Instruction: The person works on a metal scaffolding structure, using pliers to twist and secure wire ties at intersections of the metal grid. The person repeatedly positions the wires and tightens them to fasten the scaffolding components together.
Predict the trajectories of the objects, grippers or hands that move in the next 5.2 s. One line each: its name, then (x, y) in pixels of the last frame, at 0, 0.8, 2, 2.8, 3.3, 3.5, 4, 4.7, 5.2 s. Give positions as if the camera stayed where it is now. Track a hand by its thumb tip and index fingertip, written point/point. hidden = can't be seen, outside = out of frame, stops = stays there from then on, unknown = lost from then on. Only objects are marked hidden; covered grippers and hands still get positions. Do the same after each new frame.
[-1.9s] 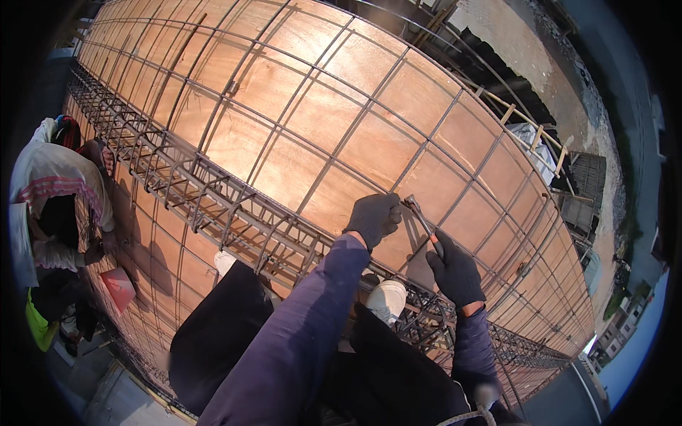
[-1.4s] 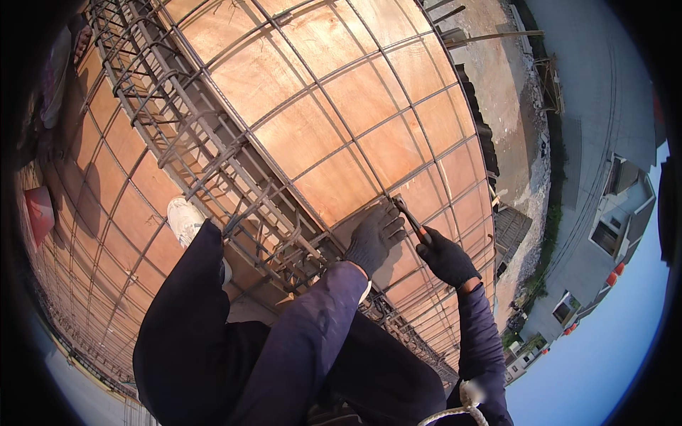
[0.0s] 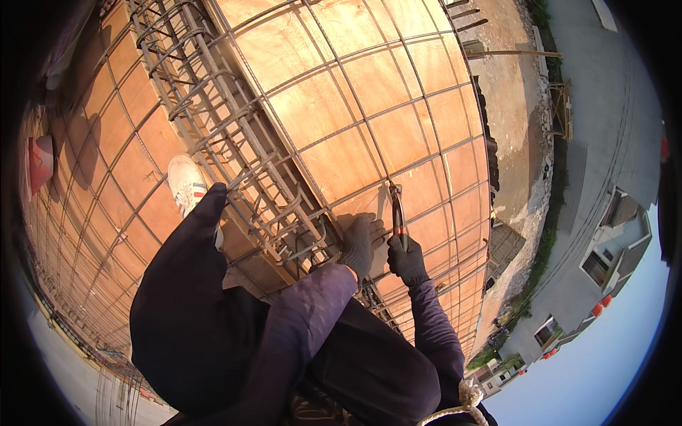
pliers with orange and black handles: (399, 218) (395, 219) (383, 220) (380, 224) (384, 227) (379, 224) (382, 230) (385, 232) (391, 227)
left hand: (375, 213)/(381, 216) (407, 204)/(405, 219) (401, 206)/(393, 219) (418, 160)/(408, 156) (423, 159)/(410, 153) (403, 156)/(386, 150) (400, 215)/(395, 227) (403, 216)/(398, 231) (410, 214)/(394, 229)
right hand: (389, 235)/(387, 248) (396, 258)/(405, 256) (375, 256)/(387, 255) (366, 255)/(366, 251) (383, 256)/(372, 260) (378, 259)/(368, 258) (391, 259)/(372, 267) (392, 252)/(379, 256) (379, 259)/(381, 264)

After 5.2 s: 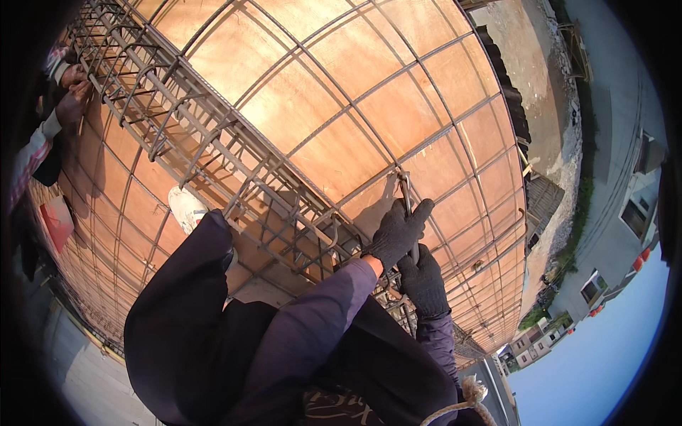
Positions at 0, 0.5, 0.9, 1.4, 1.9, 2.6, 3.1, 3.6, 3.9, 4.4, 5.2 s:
pliers with orange and black handles: (410, 216) (418, 224) (419, 222) (418, 215) (397, 219) (365, 224) (374, 213) (379, 177) (383, 151) (392, 126) (372, 167)
left hand: (428, 200)/(415, 216) (435, 187)/(422, 210) (435, 187)/(423, 204) (433, 193)/(422, 211) (419, 212)/(396, 220) (352, 170)/(348, 158) (316, 270)/(302, 253) (339, 282)/(317, 264) (294, 401)/(268, 388) (198, 289)/(195, 285) (145, 288)/(144, 293)
right hand: (400, 254)/(405, 256) (415, 240)/(403, 257) (416, 240)/(409, 246) (409, 246)/(406, 258) (387, 261)/(388, 267) (352, 276)/(346, 259) (362, 252)/(365, 231) (378, 214)/(380, 205) (387, 188)/(400, 168) (402, 152)/(416, 133) (305, 287)/(314, 276)

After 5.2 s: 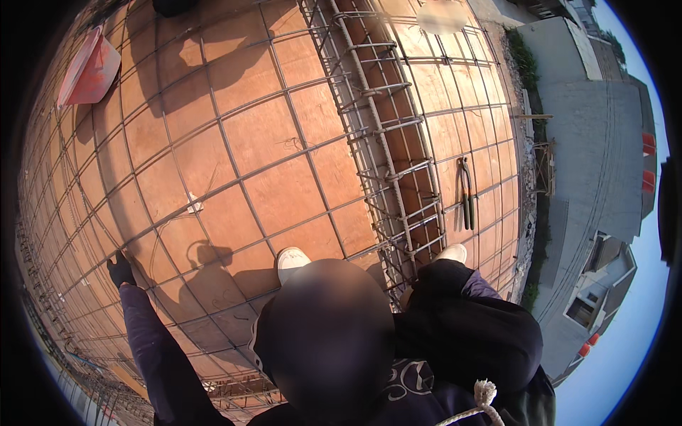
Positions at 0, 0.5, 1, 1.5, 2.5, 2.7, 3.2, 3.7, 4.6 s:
short steel rebar rod: (85, 202) (91, 211) (141, 303) (183, 272) (324, 182) (326, 193) (251, 200) (231, 189) (230, 203)
left hand: (117, 250)/(109, 257) (122, 252)/(116, 250) (168, 335)/(182, 347) (216, 350)/(216, 364) (241, 334)/(225, 329) (236, 321)/(224, 319) (221, 292)/(221, 301) (200, 222)/(192, 234) (196, 225)/(185, 236)
right hand: (412, 269)/(417, 262) (407, 289)/(413, 281) (389, 294)/(391, 283) (354, 234)/(342, 221) (370, 164)/(350, 172) (356, 182)/(340, 189) (329, 216)/(313, 218) (435, 190)/(419, 195) (433, 188)/(418, 194)

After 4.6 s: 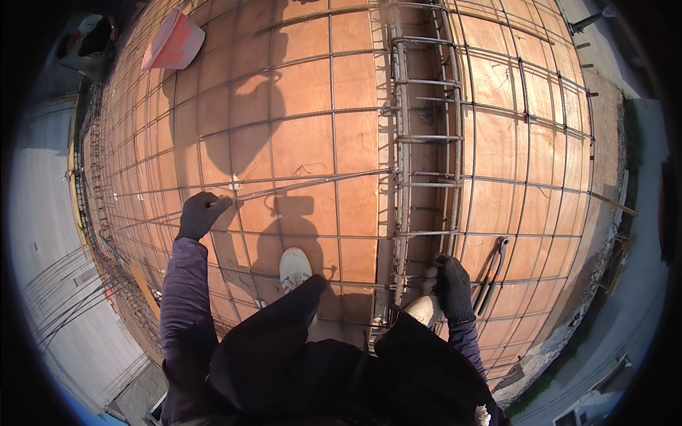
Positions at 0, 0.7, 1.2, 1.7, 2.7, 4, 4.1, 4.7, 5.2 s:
short steel rebar rod: (266, 192) (339, 156) (429, 180) (402, 176) (397, 172) (405, 171) (404, 168) (410, 170) (407, 176)
left hand: (227, 202)/(219, 205) (337, 158)/(323, 159) (378, 165)/(380, 160) (269, 192)/(260, 184) (330, 160)/(320, 153) (237, 240)/(225, 226) (240, 211)/(224, 199) (249, 209)/(246, 195) (258, 180)/(261, 174)
right hand: (450, 260)/(435, 257) (440, 260)/(427, 263) (499, 184)/(486, 188) (492, 174)/(492, 174) (440, 181)/(446, 168) (362, 173)/(351, 169) (364, 172)/(352, 168) (372, 170)/(369, 169) (359, 176)/(363, 175)

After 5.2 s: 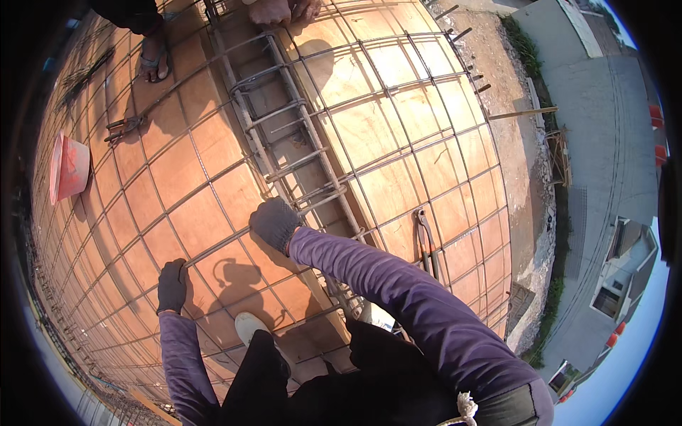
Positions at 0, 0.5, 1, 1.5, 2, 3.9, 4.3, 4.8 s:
short steel rebar rod: (304, 202) (320, 193) (319, 190) (314, 192) (308, 200) (318, 194) (315, 198) (323, 194)
left hand: (183, 268)/(184, 262) (171, 268)/(175, 263) (169, 274)/(172, 264) (177, 270)/(179, 263) (186, 269)/(184, 262) (222, 257)/(207, 245) (222, 252)/(221, 248) (214, 249)/(211, 244)
right hand: (260, 225)/(264, 222) (407, 142)/(409, 139) (410, 151)/(407, 144) (409, 165)/(407, 145) (408, 155)/(413, 146) (415, 140)/(425, 142) (403, 148)/(418, 149) (402, 171)/(429, 153)

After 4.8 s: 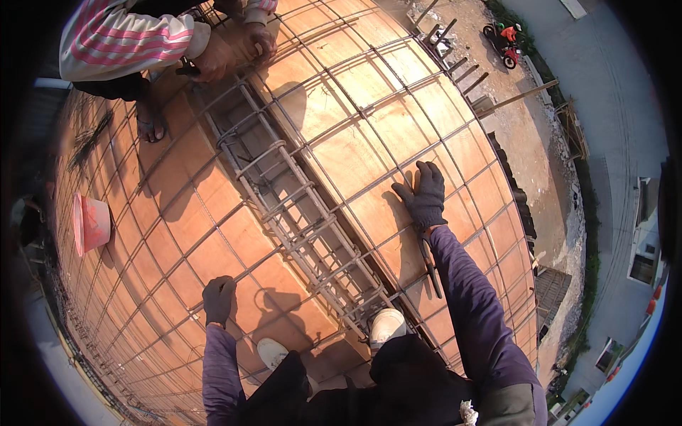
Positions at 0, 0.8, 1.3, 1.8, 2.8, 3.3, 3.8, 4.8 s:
long thin tie wire: (145, 377) (145, 377) (141, 369) (160, 380) (251, 324) (409, 270) (443, 282) (392, 273)
left hand: (232, 284)/(229, 279) (220, 380)/(213, 379) (204, 341)/(203, 337) (233, 345)/(236, 339) (216, 343)/(222, 338) (262, 310)/(264, 308) (303, 300)/(300, 293) (343, 266)/(342, 256)
right hand: (396, 187)/(420, 163) (418, 206)/(421, 193) (294, 334)/(288, 323) (251, 368)/(232, 352) (422, 257)/(418, 252) (491, 259)/(491, 261) (510, 285)/(512, 286) (387, 284)/(383, 277)

